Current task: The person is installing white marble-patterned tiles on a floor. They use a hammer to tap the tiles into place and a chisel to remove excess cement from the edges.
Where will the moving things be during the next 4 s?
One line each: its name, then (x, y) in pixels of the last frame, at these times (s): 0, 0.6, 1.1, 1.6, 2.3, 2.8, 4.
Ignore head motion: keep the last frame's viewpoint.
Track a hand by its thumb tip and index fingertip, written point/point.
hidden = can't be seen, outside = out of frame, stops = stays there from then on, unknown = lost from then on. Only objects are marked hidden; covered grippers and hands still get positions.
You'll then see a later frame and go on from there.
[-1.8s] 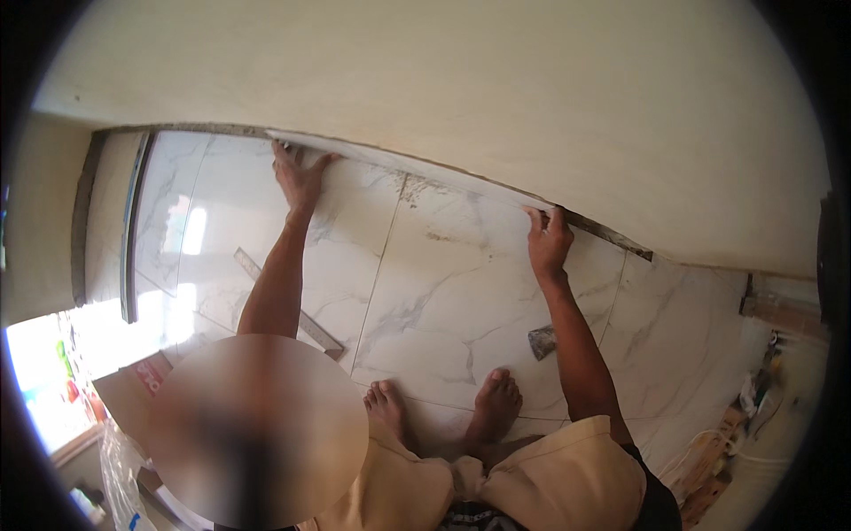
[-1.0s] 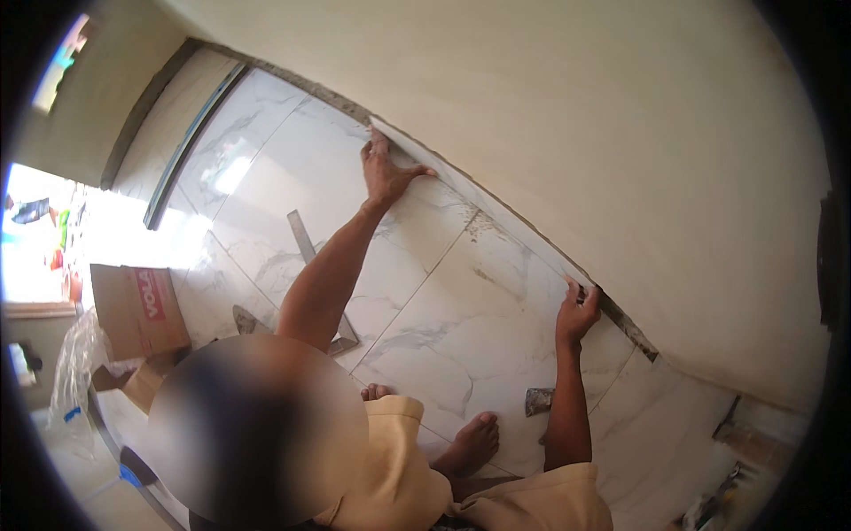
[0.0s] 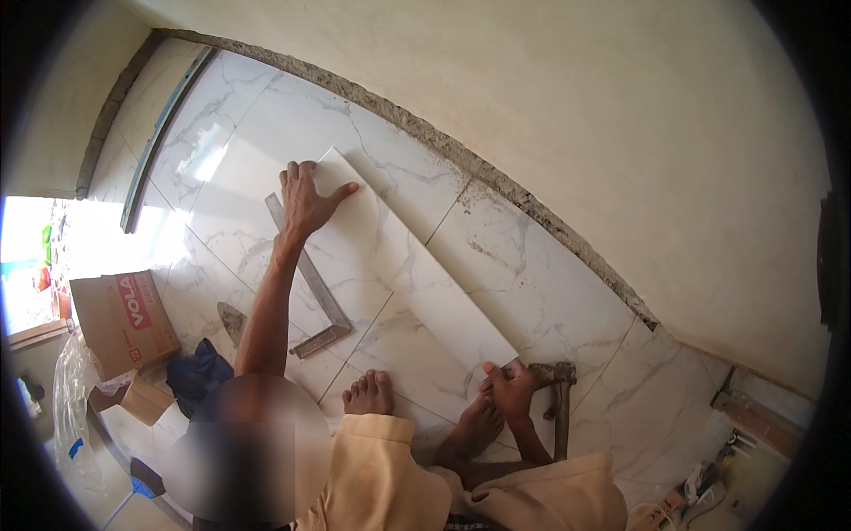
long white marble-patterned tile: (406, 272) (364, 271) stops
hatchet-style hammer: (561, 390) (561, 390) (552, 389) (516, 327) (440, 181) (432, 190) (408, 151)
left hand: (354, 189)/(314, 168) (402, 150)/(373, 118) (480, 217)/(482, 189) (413, 238)/(400, 200) (406, 299)/(389, 259) unknown
right hand: (488, 366)/(492, 372) (496, 361)/(501, 371) (551, 407)/(563, 404) (539, 357)/(551, 354) (488, 210)/(512, 211) (483, 222)/(506, 220) (451, 183)/(476, 188)

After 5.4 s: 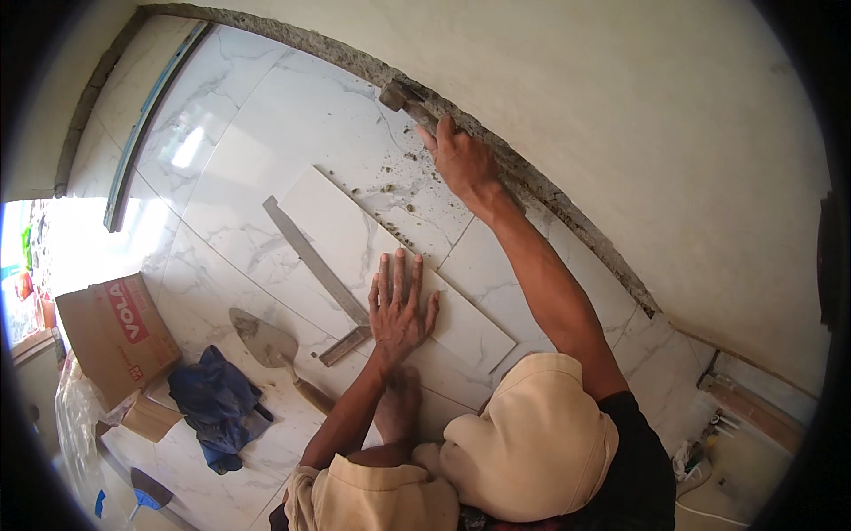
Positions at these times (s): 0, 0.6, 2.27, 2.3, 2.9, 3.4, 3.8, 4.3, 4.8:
hatchet-style hammer: (414, 108) (369, 112) (314, 74) (311, 73) (308, 67) (323, 65) (314, 62) (302, 77) (289, 60)
left hand: (432, 296)/(418, 258) (431, 298)/(416, 259) (225, 220)/(198, 220) (223, 217)/(195, 220) (229, 210)/(198, 214) stops
right hand: (420, 135)/(448, 138) (384, 139)/(414, 133) (328, 100)/(353, 93) (323, 99)/(347, 91) (323, 88)/(353, 87) (333, 86)/(359, 84) (328, 84)/(358, 87) (317, 100)/(346, 100) (301, 80)/(330, 76)

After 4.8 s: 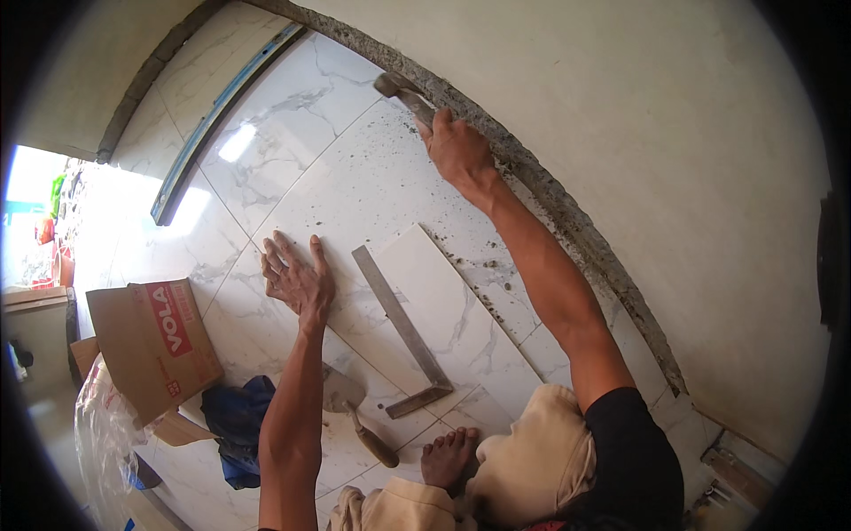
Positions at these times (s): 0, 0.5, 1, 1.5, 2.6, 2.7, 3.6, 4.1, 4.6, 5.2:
hatchet-style hammer: (407, 98) (391, 87) (405, 106) (469, 144) (597, 431) (596, 429) (621, 386) (635, 382) (626, 377) (635, 355)
small metal chisel: hidden hidden hidden hidden (587, 455) (588, 450) (587, 374) (592, 288) (598, 295) (603, 287)
right hand: (418, 125)/(446, 127) (402, 115)/(428, 119) (418, 135)/(443, 136) (481, 184)/(500, 184) (581, 444)/(597, 438) (581, 442)/(596, 437) (599, 401)/(610, 393) (618, 402)/(623, 409) (615, 411)/(626, 398) (624, 381)/(632, 369)

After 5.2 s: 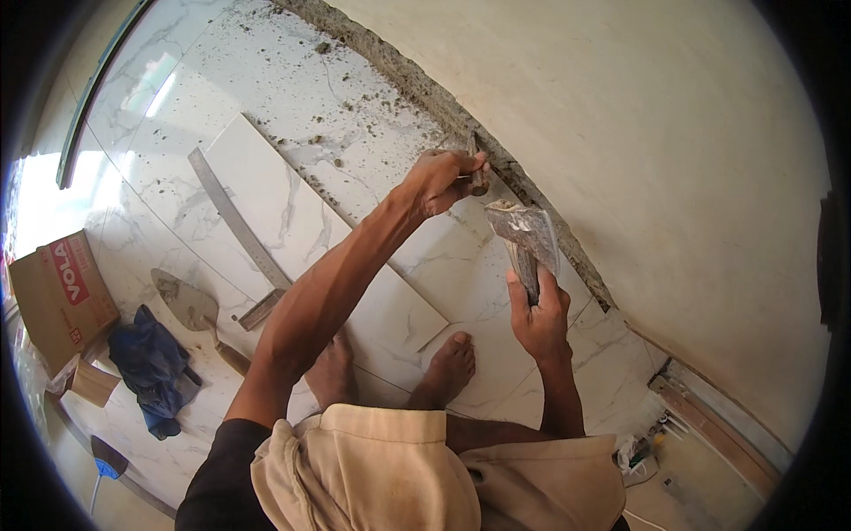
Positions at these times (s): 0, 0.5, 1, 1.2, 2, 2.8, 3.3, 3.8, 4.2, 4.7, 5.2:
hatchet-style hammer: (524, 246) (526, 310) (502, 212) (516, 281) (539, 243) (499, 227) (500, 313) (503, 215) (503, 231) (525, 261) (518, 235)
small metal chisel: (476, 165) (481, 162) (474, 159) (477, 163) (454, 163) (480, 167) (483, 169) (482, 159) (482, 165) (490, 168) (489, 169)
left hand: (478, 158)/(483, 159) (477, 150)/(484, 151) (477, 151)/(483, 152) (477, 150)/(484, 150) (445, 139)/(454, 139) (479, 155)/(487, 157) (482, 153)/(490, 156) (480, 154)/(490, 157) (482, 155)/(489, 154) stops
right hand: (511, 280)/(522, 265) (505, 277)/(521, 266) (505, 240)/(518, 240) (503, 265)/(520, 263) (522, 257)/(531, 256) (500, 258)/(514, 253) (496, 277)/(517, 265) (510, 246)/(523, 240) (506, 251)/(520, 250) (515, 251)/(526, 251) (513, 252)/(527, 251)

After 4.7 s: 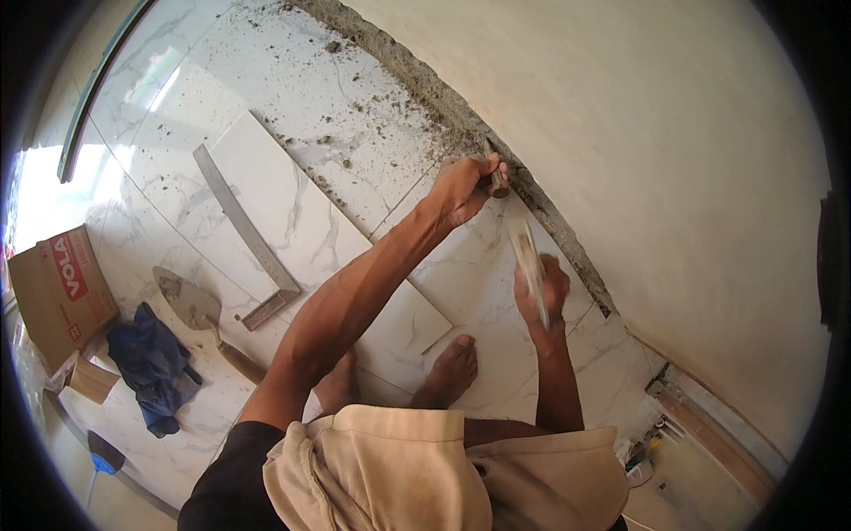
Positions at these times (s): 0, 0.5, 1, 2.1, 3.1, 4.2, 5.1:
hatchet-style hammer: (529, 265) (523, 240) (525, 226) (552, 277) (552, 246) (533, 257) (537, 247)
small metal chisel: (496, 173) (495, 174) (498, 173) (501, 173) (497, 164) (457, 172) (510, 187)
left hand: (494, 159)/(498, 158) (493, 163)/(498, 160) (497, 160)/(501, 162) (498, 162)/(502, 161) (496, 164)/(502, 158) (456, 159)/(467, 168) (508, 176)/(515, 182)
right hand: (519, 256)/(530, 256) (518, 257)/(531, 256) (517, 249)/(533, 253) (519, 274)/(537, 274) (528, 253)/(540, 258) (519, 281)/(529, 283) (525, 272)/(536, 273)

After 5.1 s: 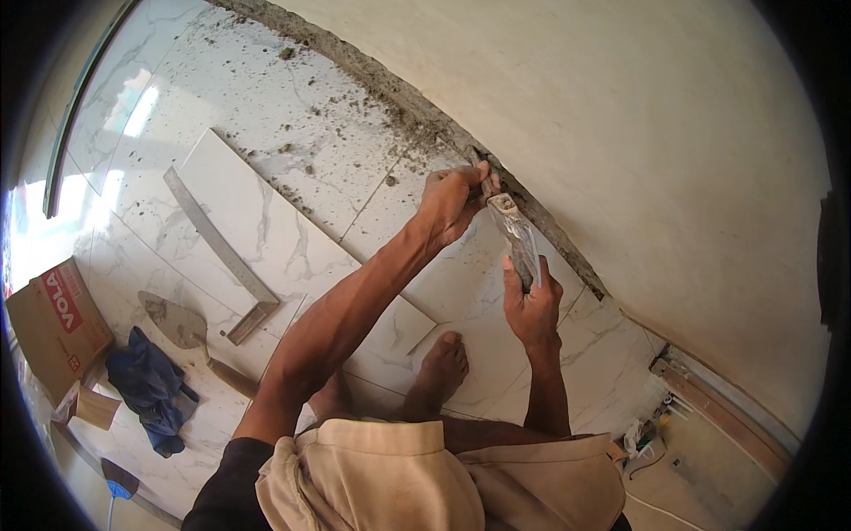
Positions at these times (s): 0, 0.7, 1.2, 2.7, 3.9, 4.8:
hatchet-style hammer: (516, 236) (530, 239) (516, 226) (540, 239) (508, 236) (540, 246)
right hand: (505, 264)/(517, 263) (509, 258)/(523, 262) (507, 251)/(521, 255) (520, 248)/(530, 257) (500, 264)/(514, 264) (510, 244)/(523, 244)

